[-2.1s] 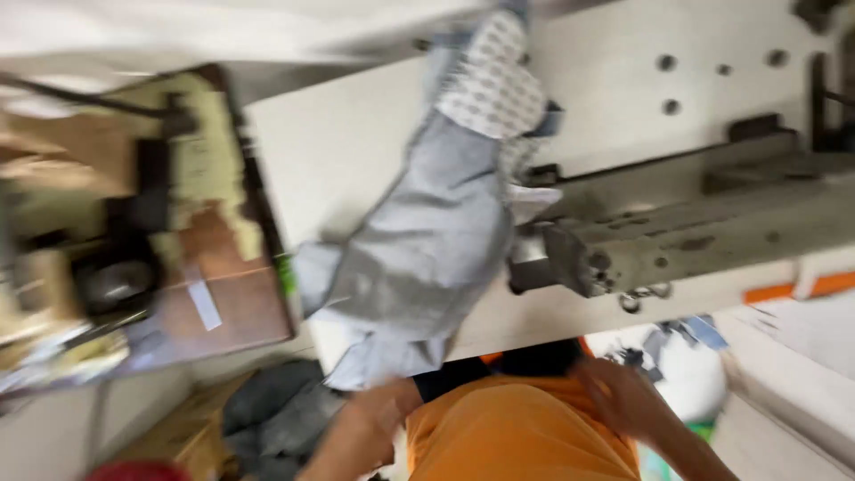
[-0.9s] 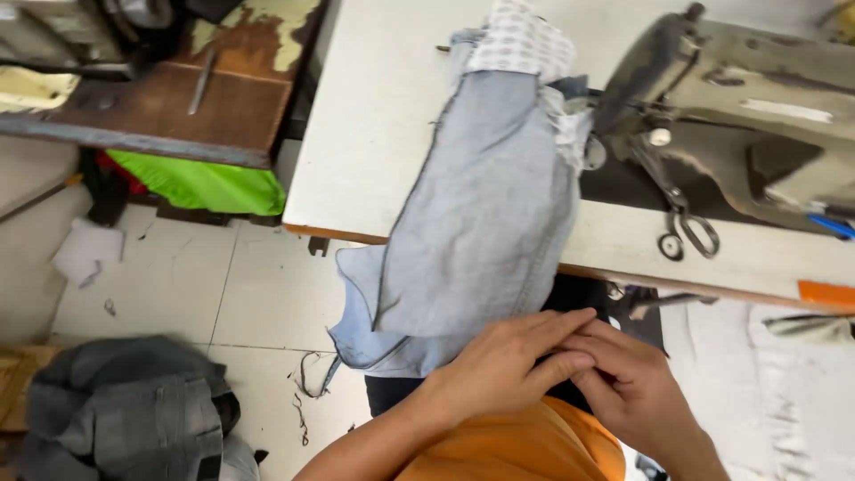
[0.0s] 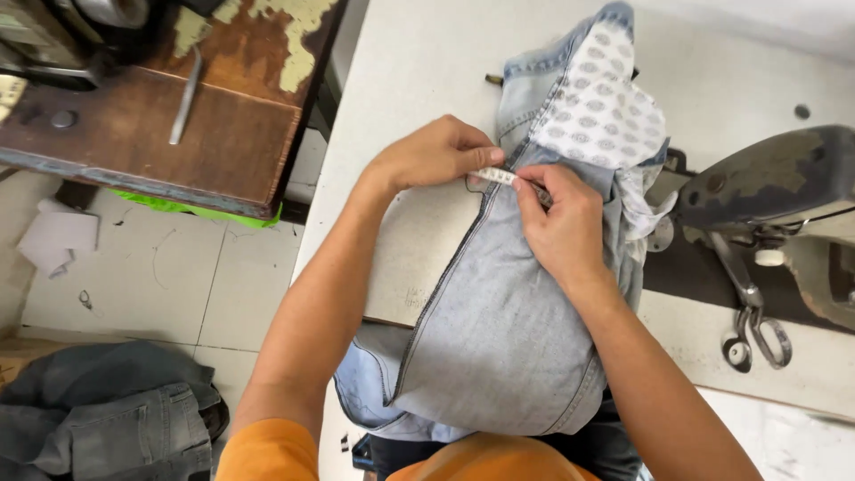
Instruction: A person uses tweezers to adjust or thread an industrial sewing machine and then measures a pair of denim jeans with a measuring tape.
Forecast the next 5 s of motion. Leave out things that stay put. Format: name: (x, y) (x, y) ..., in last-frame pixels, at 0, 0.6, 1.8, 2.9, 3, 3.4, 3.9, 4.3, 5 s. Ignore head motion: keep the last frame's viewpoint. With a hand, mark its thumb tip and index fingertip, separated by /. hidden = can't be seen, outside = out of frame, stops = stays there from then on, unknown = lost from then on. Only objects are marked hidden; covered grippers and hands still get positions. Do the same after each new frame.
left hand: (499, 155)/(499, 164) (492, 176)/(498, 174) (486, 179)/(493, 178) (492, 159)/(493, 165) stops
right hand: (518, 180)/(517, 177) (507, 191)/(511, 179) (503, 191)/(506, 182) (517, 171)/(516, 167) (516, 170)/(516, 168) (521, 171)/(521, 176) stops

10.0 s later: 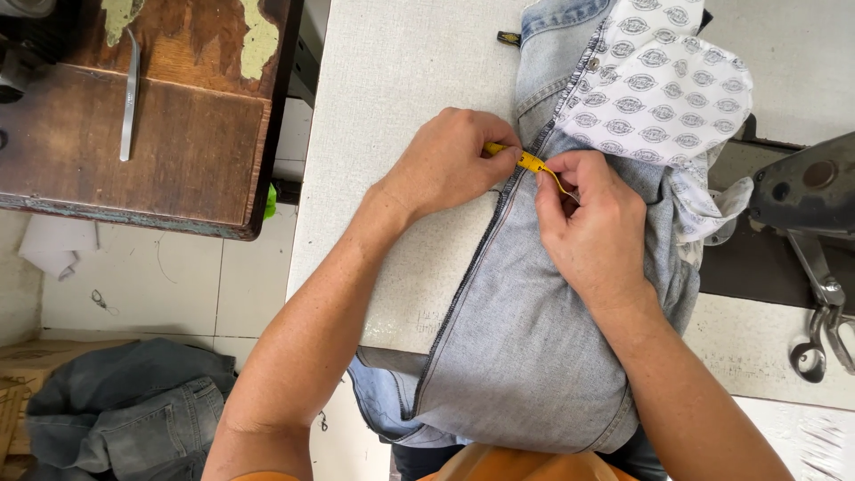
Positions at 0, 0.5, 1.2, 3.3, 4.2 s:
yellow and white measuring tape: (530, 162) (528, 161) (529, 161) (808, 449) (808, 449)
metal tailor's scissors: (824, 295) (824, 295) (824, 295) (824, 295) (582, 401)
left hand: (514, 149)/(520, 151) (516, 146)/(516, 155) (516, 147)/(516, 156) (436, 264)/(403, 237) (382, 330)/(389, 324)
right hand: (547, 171)/(553, 169) (542, 171)/(550, 168) (540, 171)/(550, 168) outside (547, 411)/(574, 430)

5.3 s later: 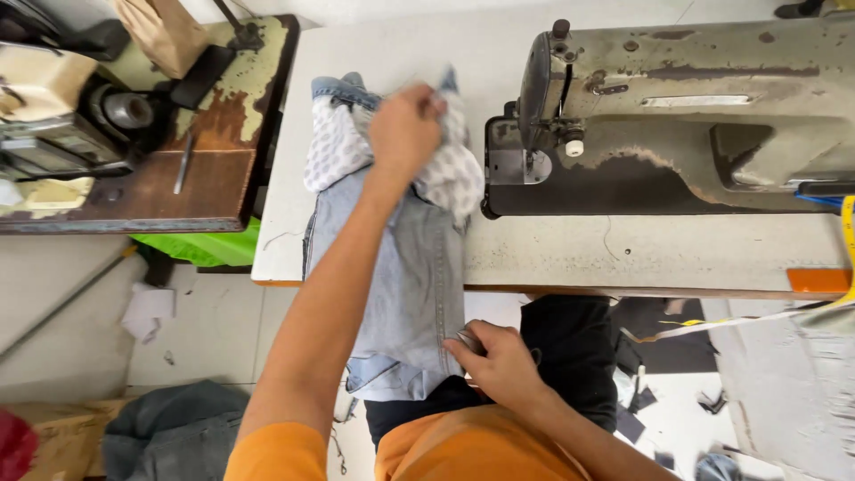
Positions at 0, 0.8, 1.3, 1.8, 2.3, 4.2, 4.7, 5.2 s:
light blue denim jeans: (401, 240) (404, 220) (404, 220) (404, 220) (404, 220) hidden (382, 210) (382, 210)
metal tailor's scissors: (478, 347) (456, 292) (416, 266) (401, 273) (379, 301) hidden (604, 299) (604, 299)
left hand: (434, 101)/(431, 106) (308, 223)/(305, 209) (225, 281)/(238, 286) (229, 343)/(218, 335) (246, 347)/(255, 347) unknown
right hand: (447, 345)/(479, 360) (463, 298)/(453, 314) (425, 263)/(417, 279) (417, 270)/(414, 287) (384, 313)/(403, 309) (450, 393)/(451, 352) (537, 264)/(532, 244) (604, 208)/(606, 190)

